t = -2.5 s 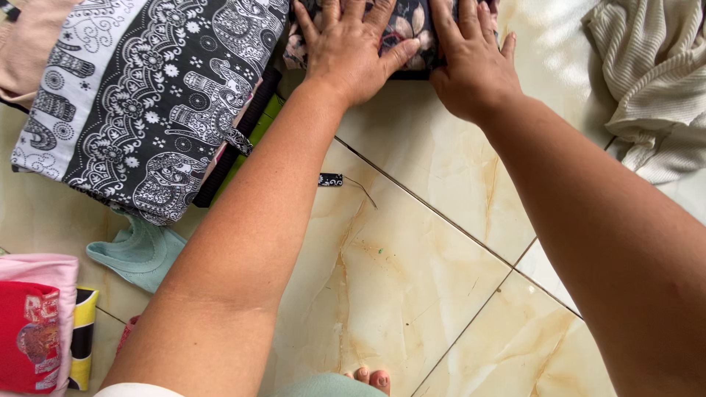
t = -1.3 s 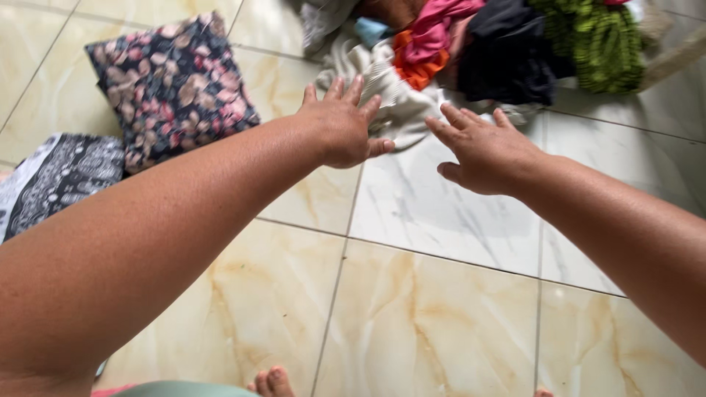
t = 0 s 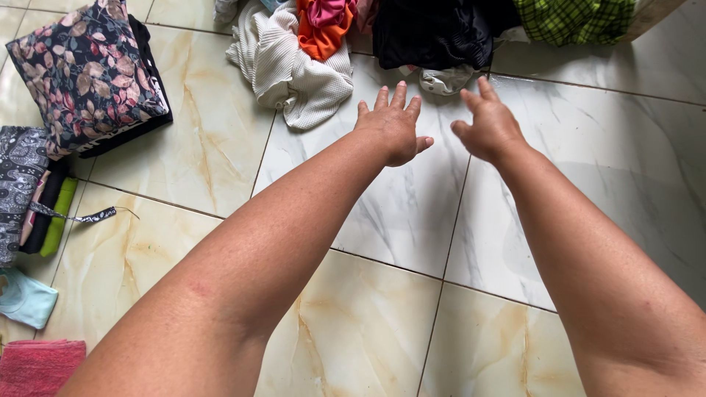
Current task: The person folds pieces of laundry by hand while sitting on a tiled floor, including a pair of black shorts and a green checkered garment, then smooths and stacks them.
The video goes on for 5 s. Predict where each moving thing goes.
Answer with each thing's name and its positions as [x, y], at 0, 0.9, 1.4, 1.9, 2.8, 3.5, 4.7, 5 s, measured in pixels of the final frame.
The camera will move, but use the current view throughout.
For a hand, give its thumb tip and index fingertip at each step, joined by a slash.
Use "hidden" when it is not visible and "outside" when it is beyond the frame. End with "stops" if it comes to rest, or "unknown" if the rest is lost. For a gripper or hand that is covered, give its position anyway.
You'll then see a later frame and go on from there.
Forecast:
black pants: [432, 33] [434, 52] [424, 69] [473, 35] [385, 111] [225, 368] [248, 257] [228, 326]
left hand: [431, 140]/[419, 97] [405, 127]/[413, 74] [395, 125]/[405, 111] outside outside [306, 242]/[314, 207] [201, 110]/[160, 45] [284, 194]/[293, 158]
right hand: [456, 129]/[466, 93] [419, 105]/[426, 112] [392, 145]/[397, 133] [492, 43]/outside outside [309, 213]/[310, 168] [316, 120]/[324, 43] [303, 169]/[276, 117]

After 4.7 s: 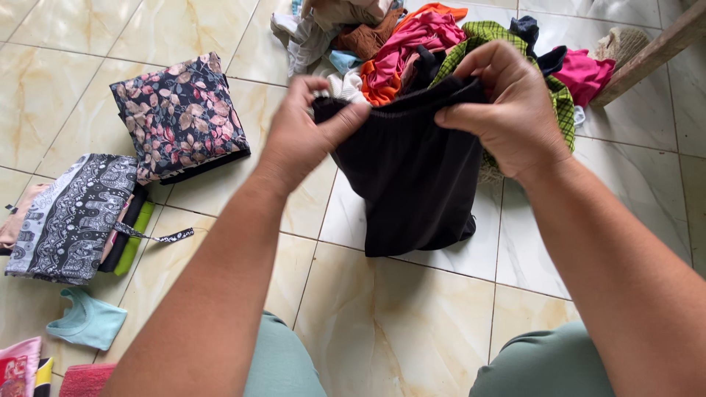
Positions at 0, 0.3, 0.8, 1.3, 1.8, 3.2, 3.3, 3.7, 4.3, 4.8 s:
black pants: [414, 176] [421, 200] [416, 194] [421, 177] [418, 185] [391, 189] [391, 178] [389, 185] [382, 143] [530, 164]
left hand: [358, 117]/[332, 85] [402, 167]/[402, 151] [395, 118]/[408, 131] [374, 136]/[369, 116] [398, 156]/[396, 93] [370, 143]/[376, 113] [375, 132]/[382, 104] [364, 155]/[369, 142] [450, 334]/[452, 335] [480, 390]/[489, 393]
right hand: [439, 115]/[455, 75] [430, 141]/[420, 112] [405, 141]/[415, 92] [445, 128]/[448, 97] [428, 136]/[426, 111] [395, 155]/[390, 121] [393, 176]/[384, 119] [448, 209]/[441, 188] [469, 164]/[455, 143] [571, 164]/[571, 150]

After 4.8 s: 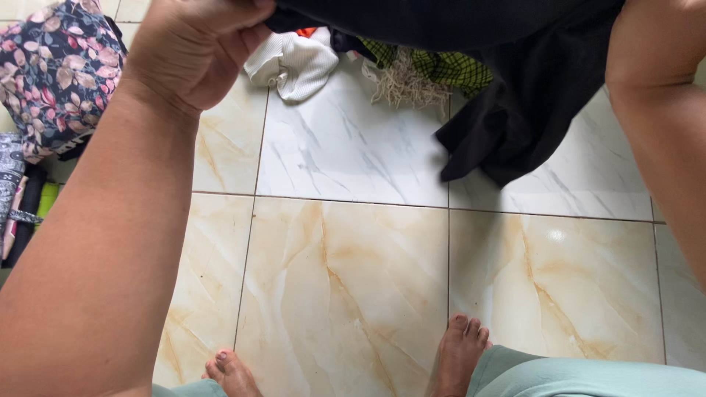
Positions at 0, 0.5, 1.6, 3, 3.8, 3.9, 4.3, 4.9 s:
black pants: [507, 66] [407, 152] [337, 179] [337, 175] [329, 169] [325, 170] [312, 164] [336, 164]
left hand: [461, 314]/[470, 315] [249, 178]/[258, 163] [329, 221]/[329, 190] [412, 160]/[405, 148] [403, 175]/[388, 157] [405, 182]/[383, 162] [404, 173]/[389, 137] [481, 222]/[481, 191]
right hand: [556, 60]/[557, 40] [420, 205]/[413, 190] [419, 168]/[409, 158] [450, 133]/[451, 118] [472, 142]/[483, 146] [488, 147]/[509, 157] [467, 145]/[483, 151] [496, 155]/[507, 159]

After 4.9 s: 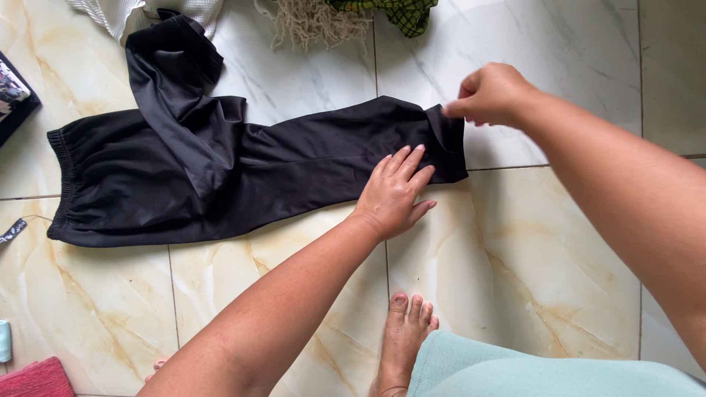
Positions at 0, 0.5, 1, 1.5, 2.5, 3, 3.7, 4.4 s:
black pants: [248, 165] [258, 150] [254, 160] [255, 161] [275, 148] [272, 156] [293, 166] [288, 180]
left hand: [433, 205]/[430, 166] [422, 216]/[441, 180] [425, 169]/[411, 159] [417, 193]/[409, 178] [391, 162]/[383, 132] [410, 176]/[401, 137] [371, 172]/[355, 137] [260, 143]/[236, 129]
right hand: [448, 116]/[465, 116] [474, 72]/[472, 68] [452, 132]/[456, 133] [435, 135]/[449, 126] [474, 33]/[476, 47] [449, 104]/[448, 102] [390, 119]/[392, 84] [225, 87]/[222, 72]

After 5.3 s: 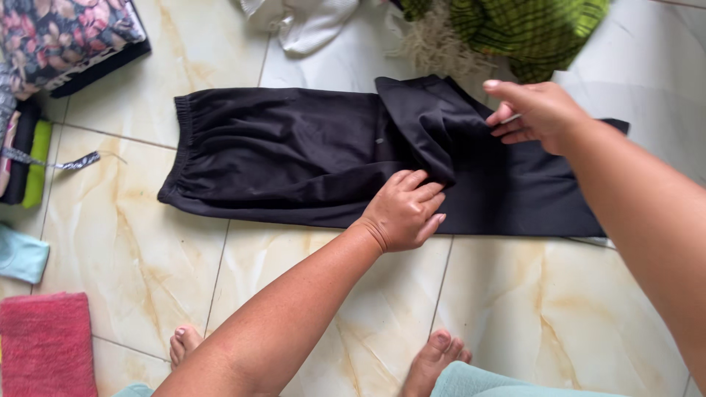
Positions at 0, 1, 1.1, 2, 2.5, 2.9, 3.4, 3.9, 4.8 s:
black pants: [386, 160] [401, 157] [404, 158] [405, 150] [408, 167] [403, 158] [412, 148] [440, 142] [450, 148]
left hand: [440, 216]/[438, 198] [506, 226]/[505, 199] [494, 215]/[500, 181] [473, 206]/[471, 190] [479, 227]/[472, 223] [447, 175]/[434, 127] [458, 199]/[444, 139] [468, 228]/[463, 169] [401, 207]/[420, 183]
right hand: [491, 85]/[501, 116] [540, 157]/[542, 144] [563, 151]/[562, 139] [552, 190]/[559, 177] [572, 130]/[570, 107] [590, 110]/[596, 118] [502, 207]/[506, 122] [570, 192]/[591, 93] [511, 220]/[506, 196]

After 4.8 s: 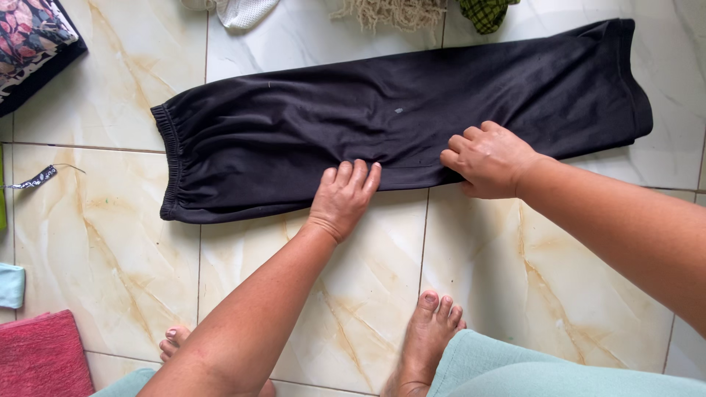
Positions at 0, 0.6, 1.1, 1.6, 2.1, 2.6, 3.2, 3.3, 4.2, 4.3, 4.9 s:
black pants: [397, 124] [395, 126] [386, 124] [374, 115] [342, 150] [329, 137] [289, 143] [286, 141] [270, 132] [269, 131] [287, 131]
left hand: [359, 191]/[374, 163] [319, 186]/[323, 179] [291, 187]/[294, 182] [244, 174]/[252, 164] [139, 131]/[119, 111] [302, 187]/[252, 142] [303, 204]/[264, 149] [294, 202]/[256, 148] [376, 202]/[356, 141] [377, 197]/[355, 139] [386, 192]/[360, 133]
right hand: [466, 186]/[458, 164] [453, 157]/[440, 126] [411, 148]/[412, 143] [477, 107]/[454, 94] [454, 50]/[435, 29] [404, 145]/[380, 104] [409, 168]/[374, 129] [409, 162]/[380, 123] [473, 118]/[492, 92] [477, 109]/[484, 98] [533, 71]/[539, 54]

